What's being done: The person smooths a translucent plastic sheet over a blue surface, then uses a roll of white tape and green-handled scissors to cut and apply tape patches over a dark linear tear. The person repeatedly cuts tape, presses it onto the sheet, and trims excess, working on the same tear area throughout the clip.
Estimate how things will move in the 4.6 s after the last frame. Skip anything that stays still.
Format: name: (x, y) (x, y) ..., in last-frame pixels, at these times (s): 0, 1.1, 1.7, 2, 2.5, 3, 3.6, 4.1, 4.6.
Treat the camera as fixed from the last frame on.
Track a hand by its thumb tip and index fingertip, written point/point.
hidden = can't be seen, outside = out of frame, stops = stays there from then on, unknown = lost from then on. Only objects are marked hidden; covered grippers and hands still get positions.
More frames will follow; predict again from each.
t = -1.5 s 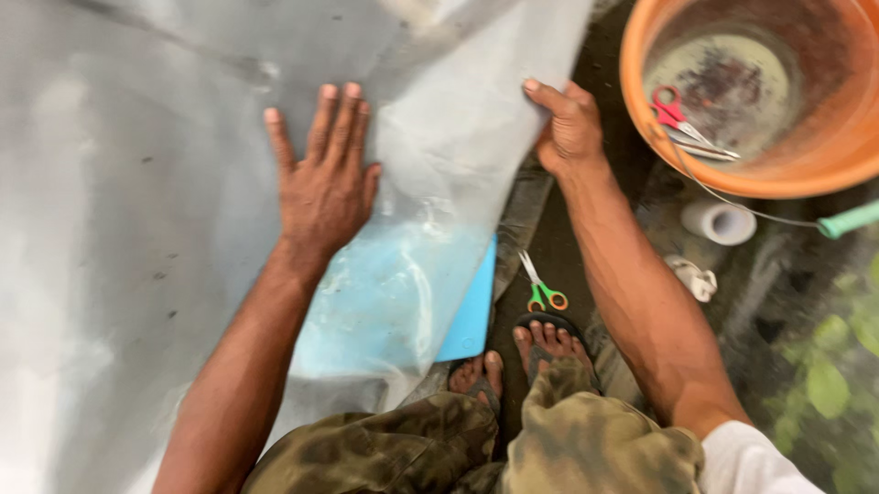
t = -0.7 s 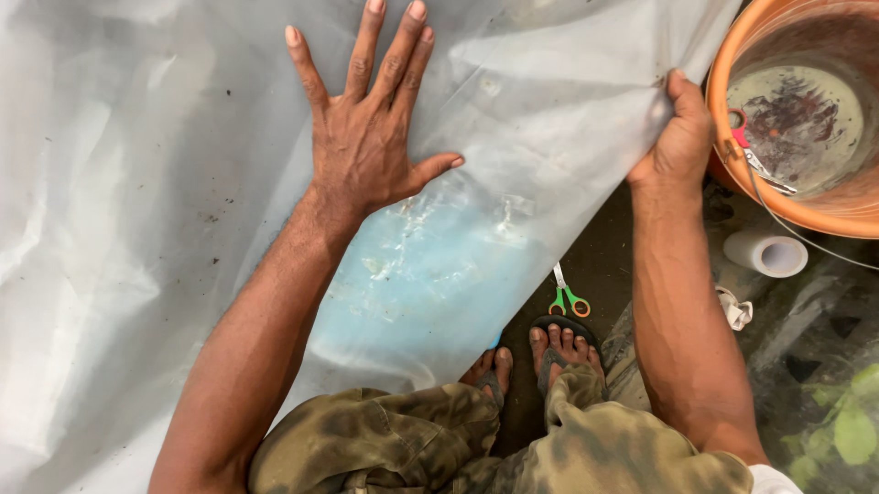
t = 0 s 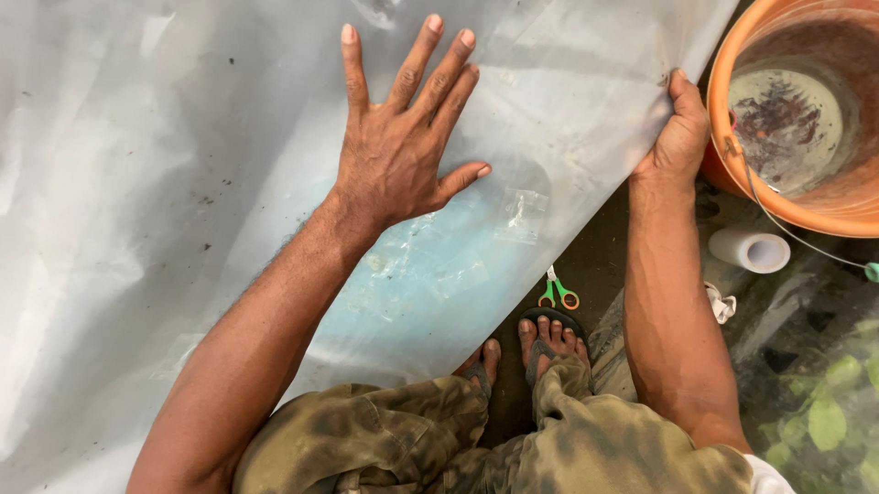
translucent plastic sheet: (295, 192) (223, 225) (214, 223) (214, 223) (222, 201) (201, 177) (216, 155) (199, 107) (196, 100)
blue plastic board: (409, 272) (409, 272) (409, 272) (409, 272) (409, 272) (404, 265) (418, 172) (411, 4) outside
left hand: (491, 170)/(465, 77) (387, 55)/outside (405, 99)/(376, 53) (388, 95)/(363, 69) (462, 204)/(437, 171) (486, 291)/(460, 256) (513, 322)/(505, 313) (499, 306)/(496, 300) (459, 250)/(450, 249)
right hand: (679, 80)/(666, 63) (681, 70)/(667, 52) (679, 72)/(663, 52) (663, 79)/(646, 70) (512, 237)/(513, 209) (510, 246)/(505, 230) (546, 178)/(536, 160) (538, 117)/(519, 101) (555, 104)/(529, 89)

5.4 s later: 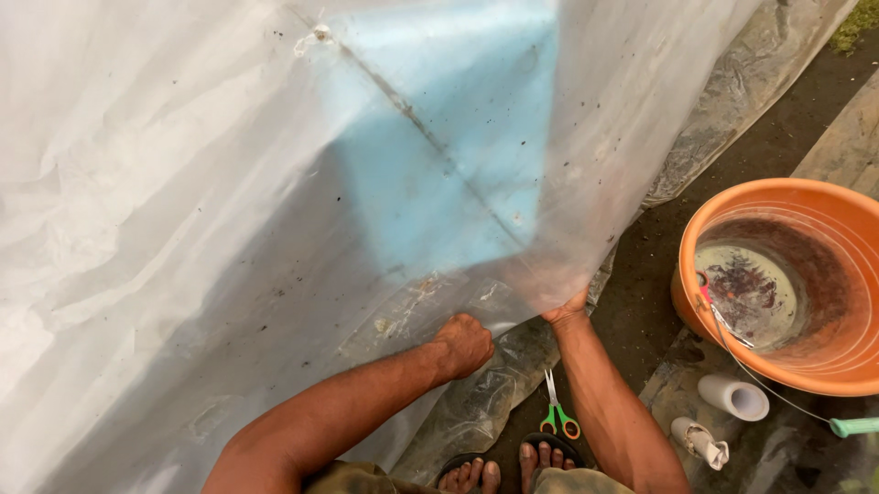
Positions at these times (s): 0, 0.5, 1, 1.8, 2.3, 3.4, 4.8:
translucent plastic sheet: (295, 199) (298, 212) (244, 234) stops
blue plastic board: (446, 130) (448, 137) (446, 141) (442, 181) (429, 183) (439, 124) (439, 124)
white tape roll with torn core: (698, 442) (698, 442) (698, 442) (698, 442) (679, 436) (414, 228) (415, 241)
left hand: (467, 355)/(460, 354) (509, 330)/(496, 320) (463, 203)/(416, 123) (402, 215)/(376, 171) (398, 183)/(396, 166) (428, 250)/(426, 216) (423, 273)/(435, 220)
right hand: (590, 253)/(554, 233) (607, 248)/(557, 226) (599, 249)/(551, 228) (708, 429)/(723, 421) (671, 434)/(719, 439) (457, 240)/(463, 209) (464, 215)/(464, 221)

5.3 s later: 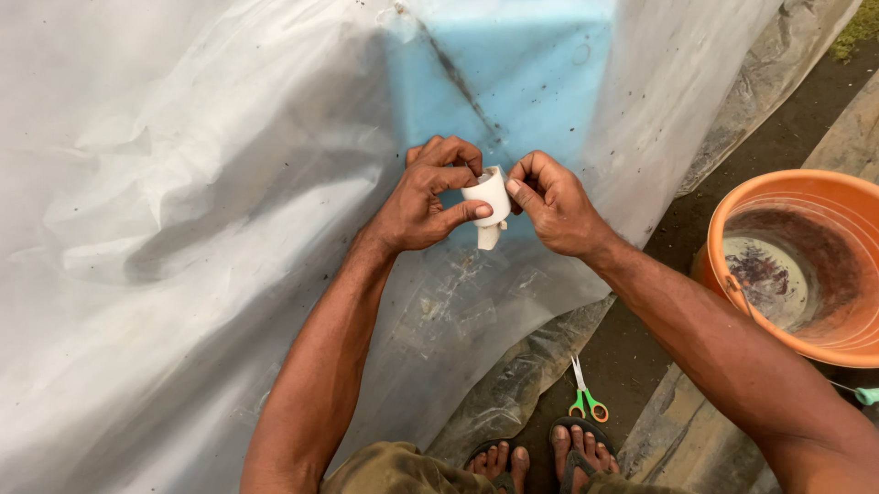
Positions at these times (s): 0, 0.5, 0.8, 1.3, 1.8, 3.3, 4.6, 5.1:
white tape roll with torn core: (486, 199) (485, 195) (478, 193) (483, 183) (490, 181) (496, 189) (480, 172) (481, 173)
left hand: (493, 219)/(486, 198) (498, 201)/(483, 194) (504, 203)/(475, 193) (478, 185)/(466, 184) (482, 170)/(464, 174) (482, 165)/(462, 175) (486, 169)/(462, 169) (487, 170)/(465, 167)
right hand: (511, 184)/(513, 189) (520, 178)/(526, 180) (528, 187)/(536, 184) (514, 144)/(531, 147) (506, 140)/(526, 140) (502, 116)/(530, 122) (490, 135)/(523, 125) (488, 146)/(523, 119)

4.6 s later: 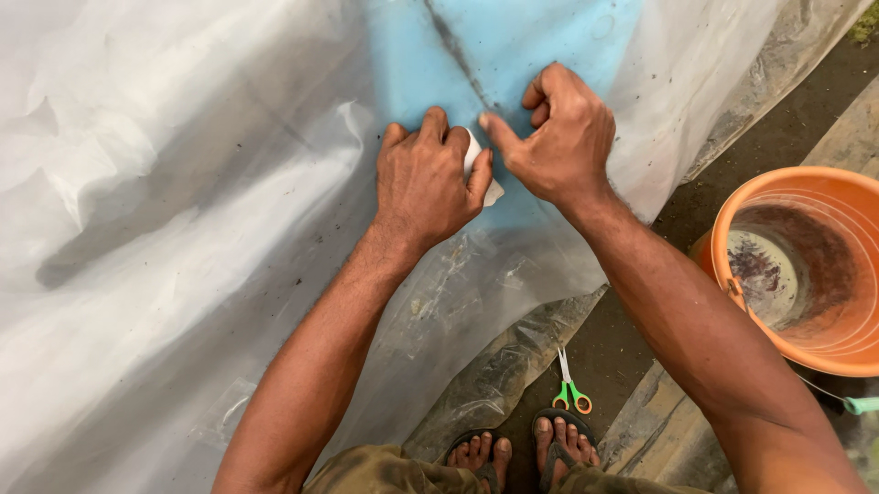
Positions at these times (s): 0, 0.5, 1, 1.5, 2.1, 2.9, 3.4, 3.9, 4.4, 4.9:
green-handled scissors: (567, 386) (567, 386) (567, 386) (567, 386) (567, 384) (580, 376) (564, 263) (526, 215) (518, 201) (507, 177)
left hand: (483, 158)/(456, 155) (485, 159)/(459, 154) (479, 166)/(456, 155) (480, 167)/(456, 153) (475, 166)/(458, 143) (471, 170)/(459, 152) (464, 161)/(451, 160) (463, 162)/(449, 163) (463, 162)/(448, 167) (458, 168)/(448, 169)
right hand: (489, 117)/(528, 108) (486, 130)/(530, 102) (491, 140)/(533, 97) (511, 103)/(549, 102) (566, 404)/(572, 394) (581, 394)/(591, 385) (568, 302)/(553, 274) (530, 241)/(515, 220) (523, 229)/(510, 206) (512, 205)/(500, 182)

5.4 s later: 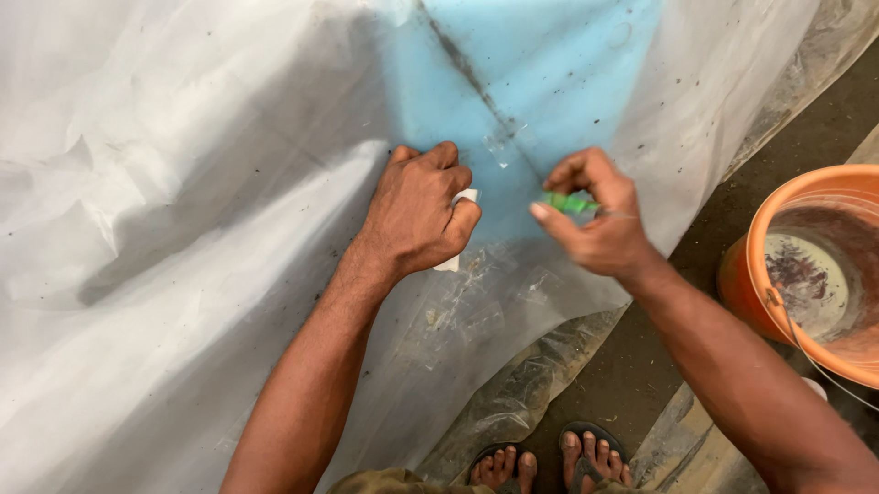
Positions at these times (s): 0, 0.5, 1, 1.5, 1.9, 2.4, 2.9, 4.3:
blue plastic board: (515, 103) (515, 103) (515, 103) (515, 103) (515, 103) (515, 103) (515, 103) outside
green-handled scissors: (571, 204) (517, 224) (514, 210) (547, 221) (546, 196) (671, 314) (608, 309) hidden
left hand: (457, 210)/(452, 209) (455, 209)/(452, 208) (455, 208)/(453, 204) (456, 209)/(452, 205) (454, 208)/(448, 210) (432, 198)/(427, 207) (438, 195)/(431, 206) (460, 194)/(449, 197)
right hand: (534, 203)/(548, 162) (503, 196)/(498, 148) (505, 195)/(493, 145) (549, 177)/(529, 134) (539, 162)/(522, 114) (681, 272)/(664, 268) (595, 257)/(590, 247) (568, 214)/(564, 213)

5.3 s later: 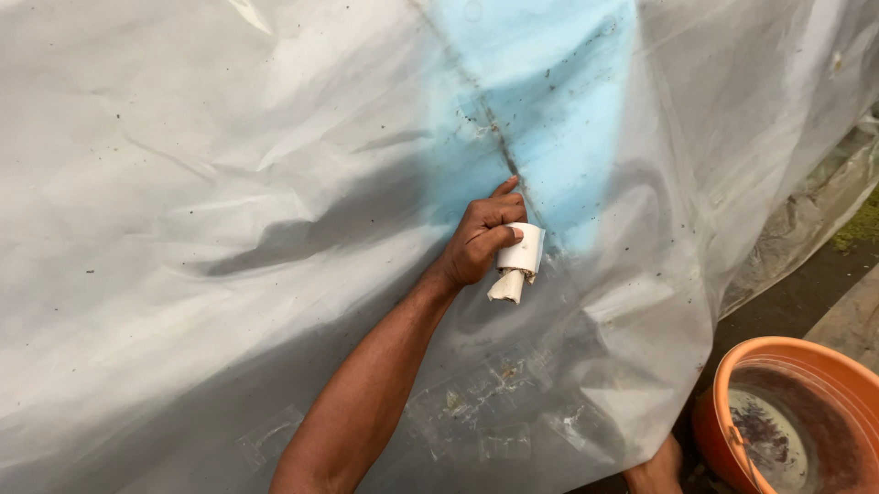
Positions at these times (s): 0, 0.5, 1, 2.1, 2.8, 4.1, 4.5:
white tape roll with torn core: (519, 251) (517, 263) (464, 206) (438, 191) (443, 191) (465, 196) (471, 196)
green-handled scissors: hidden hidden (503, 112) (511, 94) (518, 93) (541, 209) (546, 204)
left hand: (512, 233)/(505, 245) (516, 245)/(508, 255) (447, 197)/(457, 201) (416, 174)/(422, 194) (421, 176)/(427, 196) (455, 188)/(453, 192) (471, 191)/(471, 182)
right hand: (664, 409)/(658, 410) (511, 151)/(518, 124) (454, 152)/(488, 97) (469, 121)/(503, 107) (479, 118)/(509, 110) (487, 186)/(490, 193) (493, 184)/(501, 192)

